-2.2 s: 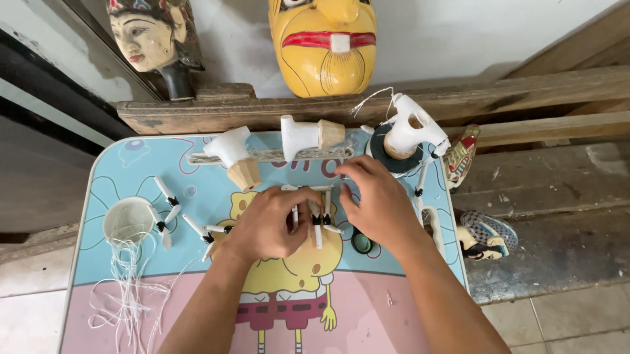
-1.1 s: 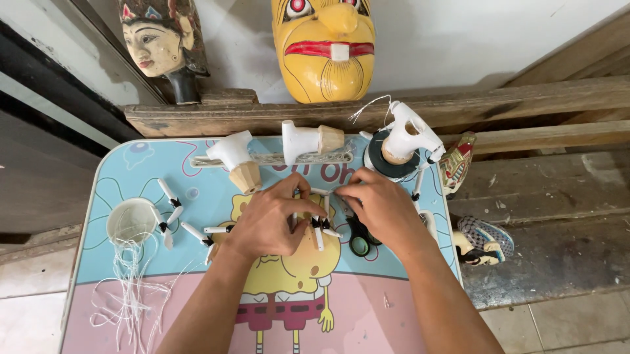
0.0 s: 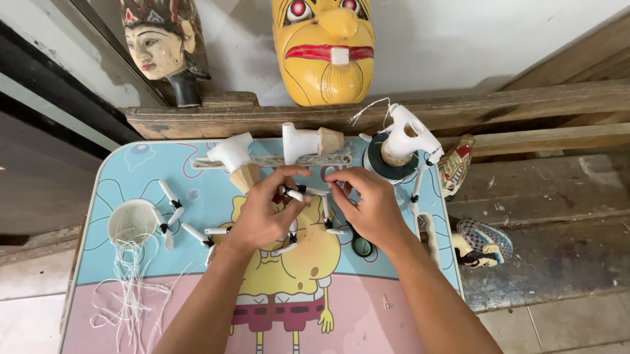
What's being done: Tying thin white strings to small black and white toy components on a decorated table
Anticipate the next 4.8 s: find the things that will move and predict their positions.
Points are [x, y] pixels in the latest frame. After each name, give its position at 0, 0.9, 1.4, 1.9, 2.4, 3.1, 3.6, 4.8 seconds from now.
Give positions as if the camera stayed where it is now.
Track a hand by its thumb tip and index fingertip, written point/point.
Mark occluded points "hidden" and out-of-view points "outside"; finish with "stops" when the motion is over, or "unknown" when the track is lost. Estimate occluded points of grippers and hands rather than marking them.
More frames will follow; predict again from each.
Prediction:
white jointed puppet arm with black ties: [297, 193] [290, 204] [290, 202] [289, 202] [289, 202] [288, 203] [291, 201] [304, 190]
left hand: [305, 201]/[307, 176] [319, 204]/[320, 189] [318, 199]/[318, 193] [316, 199]/[315, 193] [317, 202]/[315, 191] [314, 200]/[316, 195] [311, 198]/[312, 195] [290, 181]/[316, 176]
right hand: [330, 181]/[324, 179] [320, 191]/[314, 189] [323, 202]/[317, 182] [326, 188]/[322, 184] [326, 187]/[322, 184] [318, 194]/[316, 189] [324, 188]/[320, 186] [334, 183]/[331, 183]

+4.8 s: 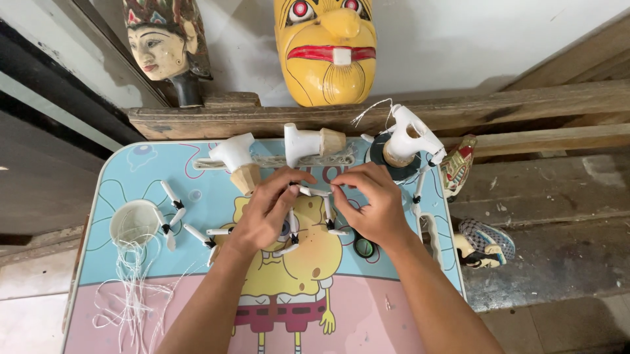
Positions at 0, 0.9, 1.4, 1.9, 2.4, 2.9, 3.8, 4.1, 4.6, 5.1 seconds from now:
left hand: [292, 182]/[318, 177] [303, 189]/[307, 175] [305, 188]/[316, 185] [309, 192]/[318, 187] [312, 193]/[318, 187] [316, 195]/[319, 188] [317, 199]/[318, 185] [316, 202]/[317, 185] [278, 200]/[304, 164] [275, 185]/[297, 183]
right hand: [335, 184]/[333, 184] [341, 176]/[337, 177] [333, 180]/[333, 183] [334, 179]/[334, 184] [334, 180]/[333, 184] [333, 180]/[332, 185] [324, 181]/[323, 174] [322, 183]/[320, 173] [326, 179]/[323, 170] [329, 178]/[327, 166]

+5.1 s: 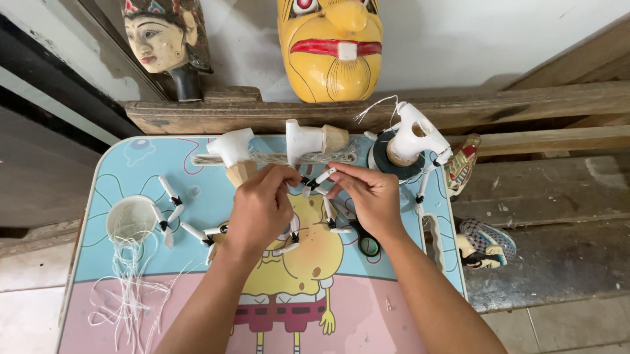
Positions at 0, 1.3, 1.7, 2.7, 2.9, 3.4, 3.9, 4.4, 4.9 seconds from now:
white jointed puppet arm with black ties: [294, 236] [294, 236] [292, 206] [302, 180] stops
left hand: [277, 183]/[299, 181] [294, 212]/[281, 219] [296, 210]/[286, 209] [302, 175]/[316, 161] [302, 174]/[315, 160] [307, 175]/[319, 163] stops

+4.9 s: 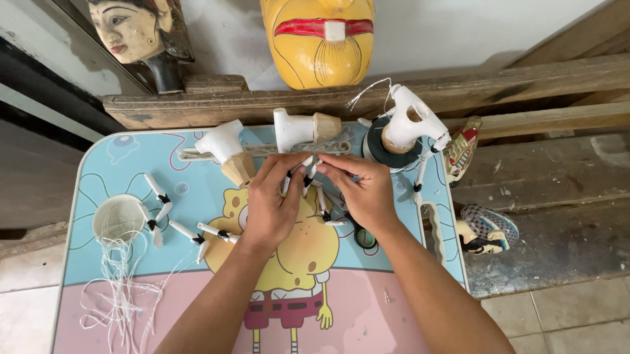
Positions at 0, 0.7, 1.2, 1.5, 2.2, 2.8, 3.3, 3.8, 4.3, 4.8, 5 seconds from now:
white jointed puppet arm with black ties: [293, 171] [296, 172] [296, 174] [297, 176] [299, 180] [296, 179] [293, 179] [295, 181] [298, 186] stops
left hand: [300, 168]/[311, 154] [301, 169]/[313, 154] [305, 170]/[313, 155] [309, 171]/[311, 160] [316, 181]/[312, 167] [314, 176]/[310, 166] [312, 175]/[309, 166] [312, 174]/[310, 166] [315, 181]/[315, 173] stops
right hand: [318, 165]/[317, 154] [318, 164]/[317, 153] [317, 167]/[317, 154] [317, 168]/[317, 153] [317, 170]/[316, 157] [338, 171]/[323, 148] [364, 159]/[348, 153] [353, 182]/[350, 182] [326, 181]/[325, 157] [329, 174]/[328, 165] [333, 172]/[327, 167]

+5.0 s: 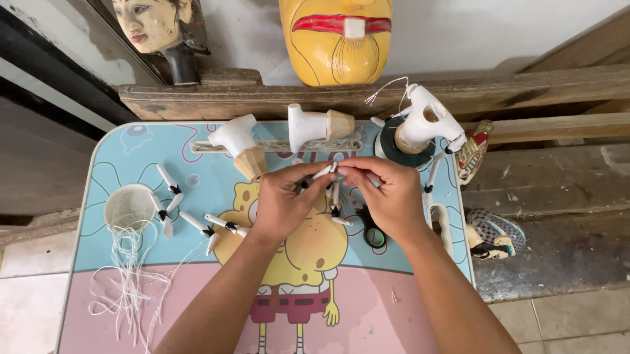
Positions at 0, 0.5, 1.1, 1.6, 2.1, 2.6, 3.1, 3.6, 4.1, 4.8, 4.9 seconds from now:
white jointed puppet arm with black ties: [311, 180] [310, 179] [311, 179] [312, 180] [314, 180] [313, 180] [337, 182] [338, 183] [339, 183] [344, 179] [345, 177]
thin white string: hidden hidden hidden hidden hidden hidden hidden hidden [173, 273] [243, 198] [275, 210]
left hand: [331, 176]/[329, 168] [332, 176]/[329, 169] [330, 176]/[329, 169] [332, 179]/[328, 170] [328, 181]/[325, 169] [338, 184]/[329, 148] [304, 190]/[292, 142] [191, 248]/[184, 244] [189, 243]/[187, 235] [240, 210]/[218, 193] [276, 212]/[259, 197]
right hand: [347, 169]/[341, 164] [343, 167]/[341, 163] [348, 166]/[340, 167] [343, 167]/[340, 161] [330, 181]/[334, 167] [335, 179]/[337, 168] [348, 170]/[351, 164] [345, 174]/[350, 165] [344, 176]/[347, 166] [355, 167]/[359, 159] [357, 163]/[362, 156]

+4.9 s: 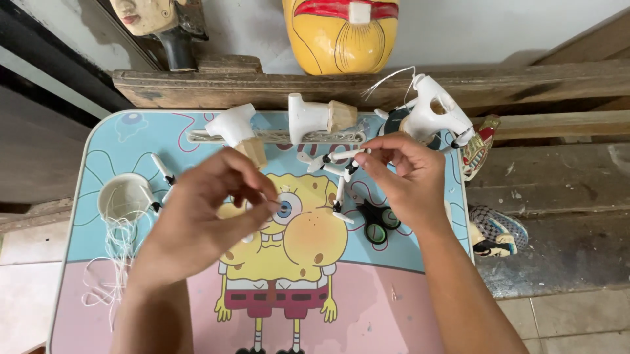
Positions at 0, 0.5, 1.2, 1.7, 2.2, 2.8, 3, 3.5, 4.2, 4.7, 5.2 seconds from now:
white jointed puppet arm with black ties: [328, 158] [321, 171] [331, 175] [317, 166] [316, 162] stops
white jointed puppet arm with black ties: [346, 171] [338, 178] [316, 176] [302, 175] stops
thin white string: [273, 205] [359, 224] [358, 224] [358, 224] [325, 213] [358, 155] [361, 151] [349, 158] [349, 164] [339, 167] [336, 170]
left hand: [273, 206]/[256, 191] [337, 188]/[332, 157] [342, 184]/[344, 168] [323, 171]/[319, 156] [321, 166]/[315, 148] stops
right hand: [360, 157]/[365, 149] [341, 172]/[345, 162] [338, 176]/[340, 163] [353, 164]/[351, 149] [333, 210]/[332, 208] [364, 157]/[361, 155] [369, 150]/[368, 150] [363, 153]/[356, 149] [356, 169]/[345, 161] [355, 165]/[339, 163] [349, 170]/[335, 165]

